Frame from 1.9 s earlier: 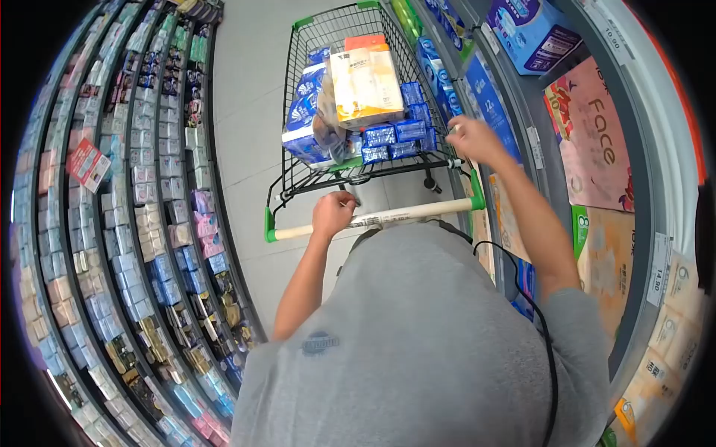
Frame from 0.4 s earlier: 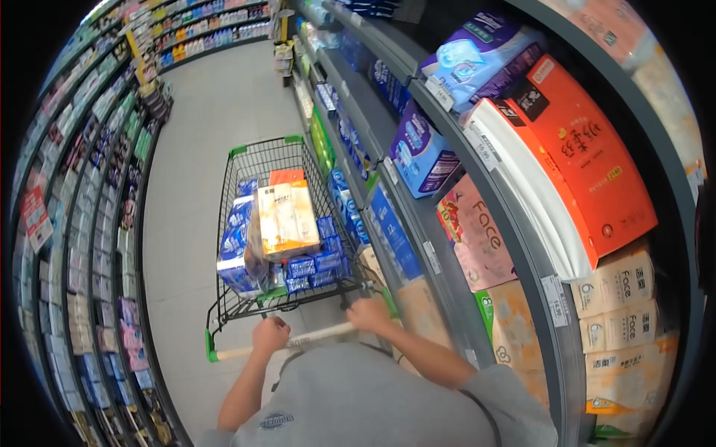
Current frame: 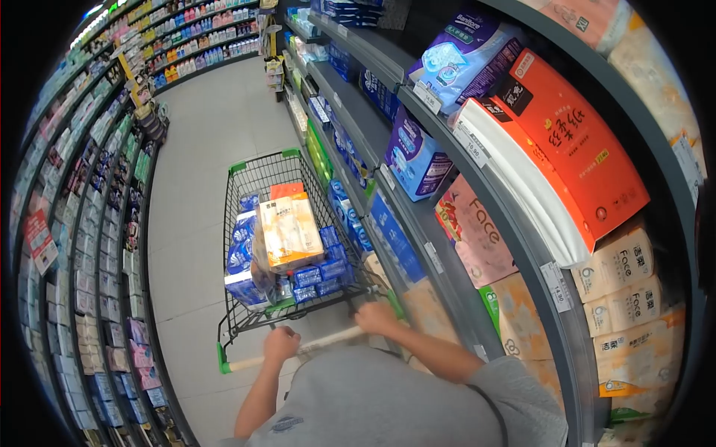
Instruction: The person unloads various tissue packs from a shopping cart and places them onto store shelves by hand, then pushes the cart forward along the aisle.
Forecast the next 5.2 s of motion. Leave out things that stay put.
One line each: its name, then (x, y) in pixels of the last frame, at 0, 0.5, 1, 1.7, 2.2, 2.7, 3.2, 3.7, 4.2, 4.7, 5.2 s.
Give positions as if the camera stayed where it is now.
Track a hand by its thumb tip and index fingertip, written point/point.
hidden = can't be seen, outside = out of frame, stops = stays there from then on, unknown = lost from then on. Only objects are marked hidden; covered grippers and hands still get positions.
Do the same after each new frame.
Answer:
shopping cart with green trim: (289, 251) (296, 259) (276, 259) (254, 276) (268, 268) (283, 273) (282, 271) (276, 263) (264, 271) (271, 309) (278, 308)
cream and orange tissue pack: (291, 232) (291, 232) (291, 232) (291, 232) (291, 232) (292, 236) (283, 234) (282, 214) (409, 163) outside outside
left hand: (296, 337)/(293, 337) (302, 338)/(295, 339) (301, 332)/(298, 334) (262, 344)/(261, 346) (263, 343)/(263, 350) (259, 340)/(259, 348) (260, 340)/(259, 348) (260, 340)/(259, 347) (266, 347)/(265, 354) (264, 368)/(260, 373) (258, 374)/(253, 374)
right hand: (358, 316)/(364, 318) (363, 318)/(367, 319) (363, 314)/(371, 315) (310, 257)/(315, 260) (312, 229)/(323, 228) (296, 219)/(303, 223) (287, 218)/(292, 223) (286, 198)/(296, 194) (465, 185)/(474, 152) unknown

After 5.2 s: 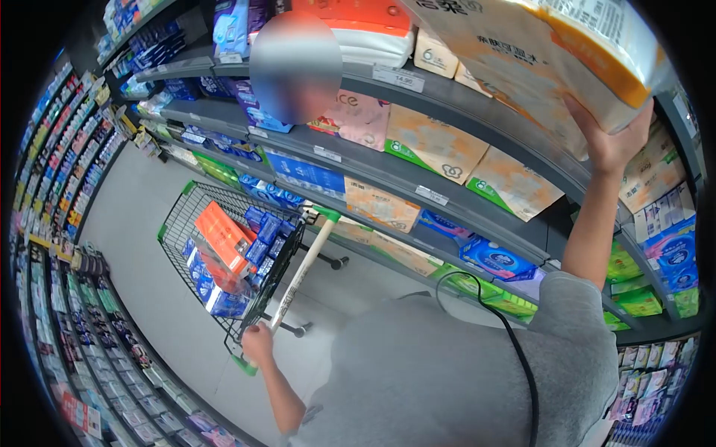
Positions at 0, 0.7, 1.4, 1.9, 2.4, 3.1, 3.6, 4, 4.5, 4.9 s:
shopping cart with green trim: (235, 257) (240, 257) (248, 255) (251, 252) (257, 255) (249, 262) (252, 263) (247, 259) (234, 248) (226, 236)
cream and orange tissue pack: (537, 61) (560, 90) (577, 96) (564, 88) (543, 75) stops
left hand: (259, 324)/(259, 330) (266, 321)/(261, 325) (280, 308)/(278, 314) (282, 311)/(281, 317) (284, 319)/(283, 326) (286, 327)/(288, 333) (285, 334)/(287, 340) (282, 331)/(284, 335) (265, 310)/(267, 315) (245, 290)/(245, 296)
right hand: (569, 89)/(617, 71) (594, 125)/(613, 101) (614, 126)/(612, 113) (603, 108)/(604, 105) (586, 116)/(598, 115) (320, 225)/(324, 211) (323, 233)/(327, 227) (314, 226)/(321, 222) (289, 208)/(301, 205) (273, 197)/(283, 193)

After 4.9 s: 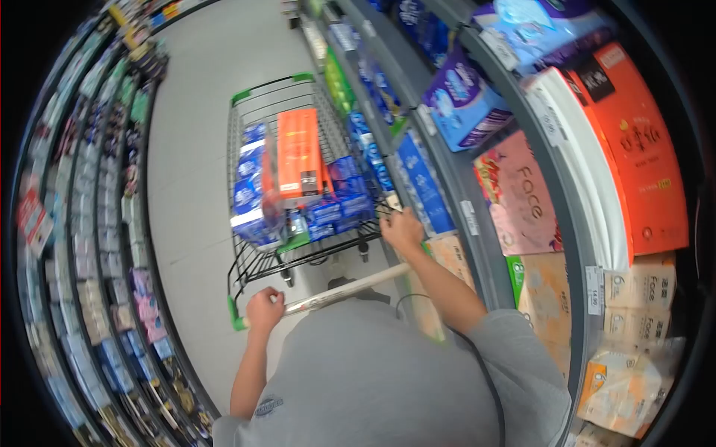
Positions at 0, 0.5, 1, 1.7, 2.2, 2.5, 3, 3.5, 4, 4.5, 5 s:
orange and white tissue pack: (299, 154) (299, 154) (295, 153) (296, 148) (338, 143) (357, 166) (546, 230) (617, 163) (627, 156) (629, 167) (630, 150)
left hand: (283, 293)/(279, 295) (279, 285)/(276, 290) (280, 286)/(279, 293) (271, 286)/(270, 293) (276, 292)/(274, 293) (307, 271)/(302, 251) (373, 238)/(383, 196) (581, 78)/(568, 56) (586, 124)/(585, 78) (581, 108)/(582, 73) (538, 88)/(542, 62)
right hand: (383, 218)/(395, 220) (329, 167)/(337, 164) (291, 217)/(294, 205) (291, 186)/(297, 177) (319, 53)/(330, 54) (329, 28)/(346, 29) unknown

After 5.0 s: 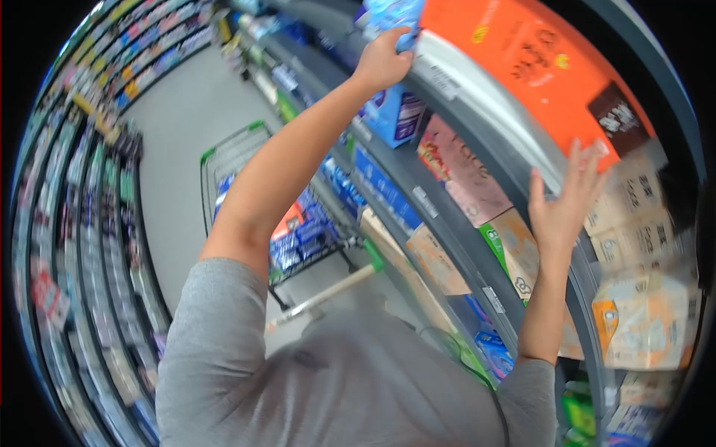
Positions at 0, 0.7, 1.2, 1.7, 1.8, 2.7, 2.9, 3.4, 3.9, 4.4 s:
shopping cart with green trim: (282, 229) (271, 238) (266, 236) (266, 232) (268, 226) (264, 217) (262, 205) (252, 177) (243, 159) (232, 138)
left hand: (411, 54)/(408, 29) (239, 322)/(238, 318) (243, 319)/(245, 319) (242, 319)/(243, 321) (242, 319)/(242, 321) (255, 312)/(252, 308) (245, 292)/(243, 288) (235, 251)/(233, 253) (219, 219)/(217, 222) (203, 187)/(204, 191)
right hand: (545, 169)/(577, 137) (338, 247)/(333, 222) (297, 258)/(288, 235) (300, 254)/(294, 234) (299, 255)/(294, 234) (289, 241)/(291, 226) (288, 227)/(291, 206) (275, 185)/(278, 167) (262, 157)/(265, 146) (250, 136)/(253, 128)

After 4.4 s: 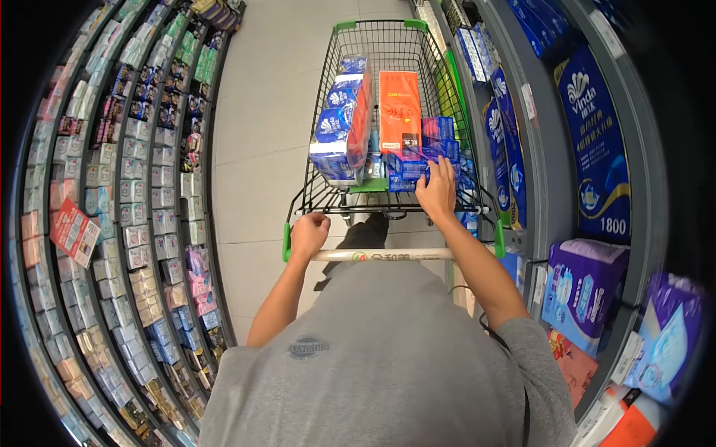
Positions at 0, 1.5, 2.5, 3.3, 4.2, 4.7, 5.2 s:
shopping cart with green trim: (388, 136) (349, 38) (354, 9) stops
long blue pocket tissue pack: (420, 170) (420, 170) (392, 59) (393, 24) (345, 7) outside outside
left hand: (326, 221)/(325, 221) (283, 83)/(282, 87) (290, 41)/(287, 44) outside/(337, 5) outside outside outside
right hand: (424, 177)/(432, 162) (403, 54)/(411, 37) (371, 25)/(369, 15) outside outside/(333, 0) outside outside

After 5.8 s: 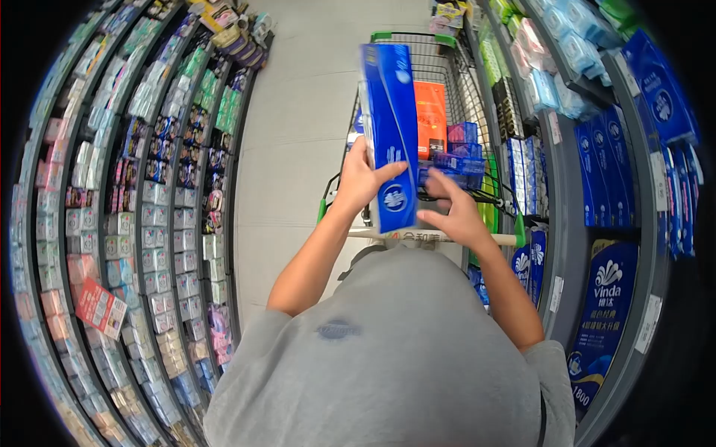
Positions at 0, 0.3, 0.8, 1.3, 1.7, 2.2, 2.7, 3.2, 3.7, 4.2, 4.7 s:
long blue pocket tissue pack: (390, 136) (418, 183) (582, 141) (585, 167) (585, 159) (583, 168) stops
long blue pocket tissue pack: (459, 165) (459, 165) (459, 165) (459, 165) (459, 165) (459, 162) (463, 152) (447, 151) (430, 117) (472, 143) (472, 134)
left hand: (404, 166)/(389, 142) (397, 193)/(408, 164) (380, 186)/(378, 172) (373, 201)/(371, 194) (373, 199)/(371, 194) (377, 210)/(374, 189) (374, 217)/(369, 194) (430, 166)/(427, 162) (444, 152)/(433, 126) (440, 172)/(454, 140) (415, 171)/(421, 151)
right hand: (420, 219)/(431, 169) (455, 199)/(459, 154) (574, 188)/(592, 190) (582, 205)/(594, 201) (582, 195)/(594, 189) (471, 172)/(477, 150) (473, 162)/(482, 158) (514, 179)/(501, 174) (451, 194)/(457, 182) (491, 153)/(482, 138) (513, 126)/(489, 115)

